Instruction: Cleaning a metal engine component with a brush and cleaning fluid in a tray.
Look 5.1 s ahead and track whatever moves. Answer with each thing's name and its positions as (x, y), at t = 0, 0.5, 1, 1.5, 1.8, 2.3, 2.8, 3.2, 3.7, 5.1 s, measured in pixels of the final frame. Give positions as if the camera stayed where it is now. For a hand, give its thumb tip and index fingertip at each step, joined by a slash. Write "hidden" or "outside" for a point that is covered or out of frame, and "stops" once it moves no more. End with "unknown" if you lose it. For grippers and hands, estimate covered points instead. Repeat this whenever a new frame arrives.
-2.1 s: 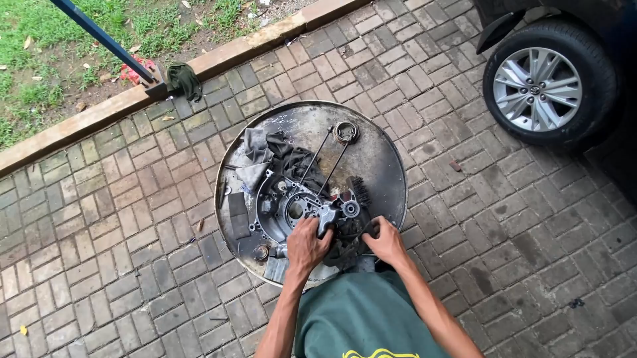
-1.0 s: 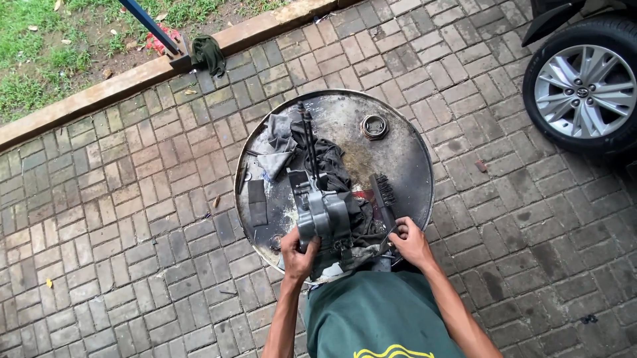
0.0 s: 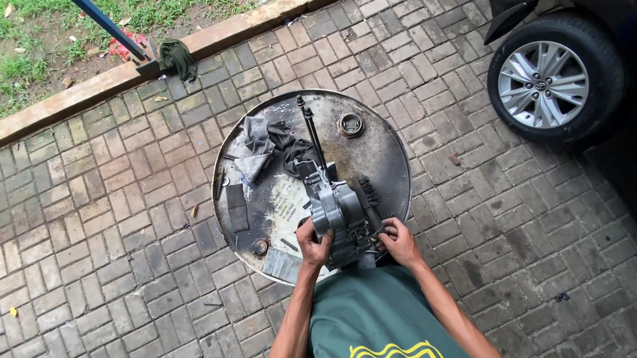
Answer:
metal engine crankcase with two long studs: (336, 212) (355, 228) (353, 233) (349, 243) (349, 239) (352, 239) (348, 236) (356, 240) (335, 219) (359, 211)
black scrub brush: (369, 204) (389, 195) (376, 202) (377, 186) (408, 173) (438, 214) (400, 246) (403, 244) (381, 190) (394, 200)
left hand: (331, 228)/(331, 229) (359, 256)/(354, 252) (352, 264)/(348, 257) (343, 271)/(341, 259) (343, 271)/(343, 257) (347, 269)/(344, 254) (314, 239)/(314, 224) (367, 169)/(370, 187) (293, 174)/(307, 190) (356, 177)/(339, 145)
right hand: (379, 235)/(379, 225) (388, 229)/(383, 219) (392, 225)/(386, 219) (396, 214)/(387, 206) (428, 210)/(417, 199) (416, 252)/(416, 244) (376, 260)/(380, 239) (379, 254)/(372, 270) (358, 210)/(367, 212) (377, 216)/(380, 217)

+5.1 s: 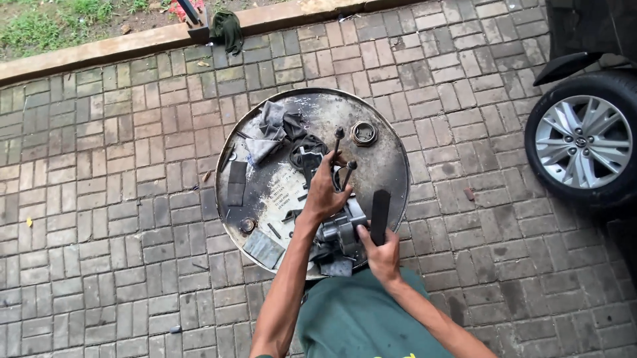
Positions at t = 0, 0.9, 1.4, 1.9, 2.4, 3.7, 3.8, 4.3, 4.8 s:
metal engine crankcase with two long studs: (341, 219) (335, 182) (343, 180) stops
black scrub brush: (379, 218) (374, 178) (400, 195) (382, 200) (379, 196) (378, 219) (371, 203) (379, 219) (387, 219)
left hand: (348, 186)/(339, 151) (342, 153)/(334, 113) (353, 151)/(346, 114) (360, 152)/(349, 115) (359, 153)/(343, 120) (350, 155)/(333, 120) (350, 159)/(339, 125) stops
right hand: (358, 228)/(362, 229) (356, 191)/(355, 204) (385, 209)/(381, 215) (388, 209)/(369, 229) (384, 209)/(374, 234) (383, 237)/(378, 260) (377, 215)/(371, 244) (385, 226)/(386, 254) (391, 228)/(415, 234)

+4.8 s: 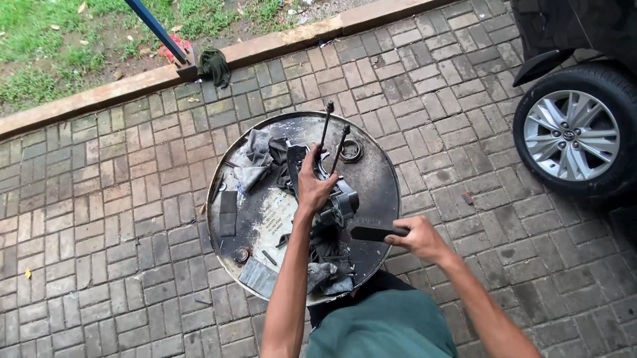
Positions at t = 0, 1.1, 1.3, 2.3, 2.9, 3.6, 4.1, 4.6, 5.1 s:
black scrub brush: (376, 233) (358, 219) (341, 227) (364, 218) (340, 230) (351, 232) (372, 210) (371, 214) (369, 215)
right hand: (381, 241)/(407, 245) (370, 217)/(387, 214) (355, 231)/(379, 226) (376, 216)/(402, 211) (351, 230)/(381, 221) (360, 234)/(386, 224) (378, 209)/(397, 204) (377, 216)/(402, 206) (374, 218)/(396, 211)

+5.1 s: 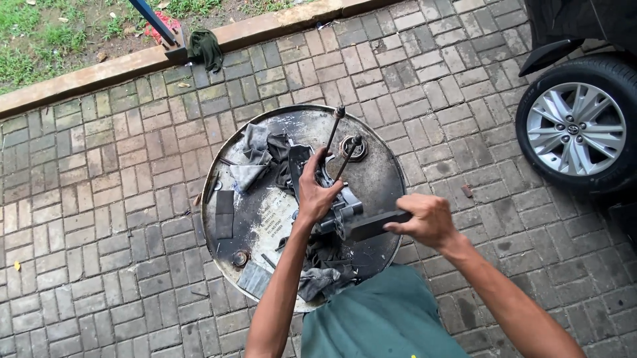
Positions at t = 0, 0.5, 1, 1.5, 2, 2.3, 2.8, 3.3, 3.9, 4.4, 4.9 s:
black scrub brush: (377, 225) (372, 230) (336, 246) (361, 235) (369, 231) (371, 227) (363, 229) (350, 236) (375, 222) (359, 232) (350, 237)
right hand: (384, 230)/(406, 220) (378, 232)/(403, 225) (341, 251)/(369, 237) (367, 237)/(393, 228) (374, 233)/(396, 221) (377, 230)/(398, 219) (372, 231)/(395, 218) (357, 235)/(383, 224) (384, 222)/(410, 212) (367, 232)/(392, 222) (357, 233)/(384, 226)

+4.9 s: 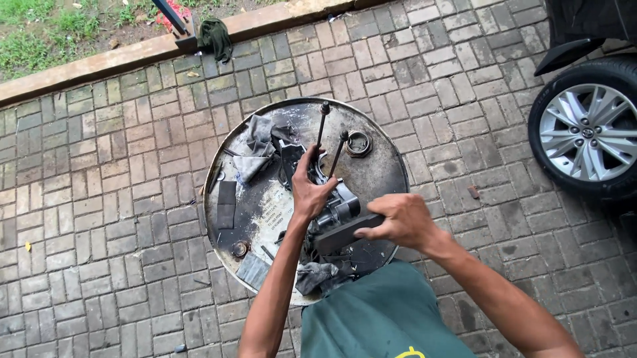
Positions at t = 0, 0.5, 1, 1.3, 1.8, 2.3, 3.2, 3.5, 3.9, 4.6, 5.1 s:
black scrub brush: (347, 234) (339, 237) (333, 239) (380, 221) (376, 222) (342, 245) (377, 218) (348, 233) (372, 222) (341, 235) (353, 224)
right hand: (354, 230)/(382, 224) (348, 235)/(376, 227) (339, 237)/(371, 232) (390, 221)/(416, 216) (385, 220)/(412, 218) (347, 248)/(374, 234) (384, 218)/(410, 213) (357, 231)/(387, 222) (377, 221)/(405, 216) (345, 234)/(375, 223) (361, 224)/(388, 216)

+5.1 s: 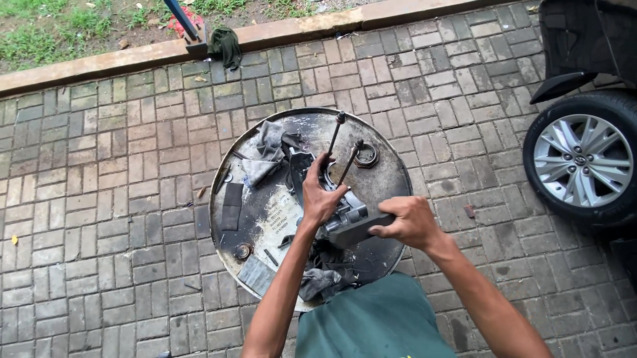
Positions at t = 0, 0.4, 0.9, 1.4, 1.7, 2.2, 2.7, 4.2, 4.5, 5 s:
black scrub brush: (359, 231) (388, 226) (390, 227) (391, 225) (333, 254) (363, 237) (365, 237) (361, 231) (345, 254) (390, 243)
right hand: (367, 231)/(393, 224) (394, 227)/(420, 223) (396, 228)/(420, 224) (398, 227)/(422, 224) (339, 254)/(369, 243) (372, 238)/(397, 230) (373, 239)/(399, 233) (382, 220)/(400, 236) (353, 240)/(378, 244) (409, 250)/(393, 258)

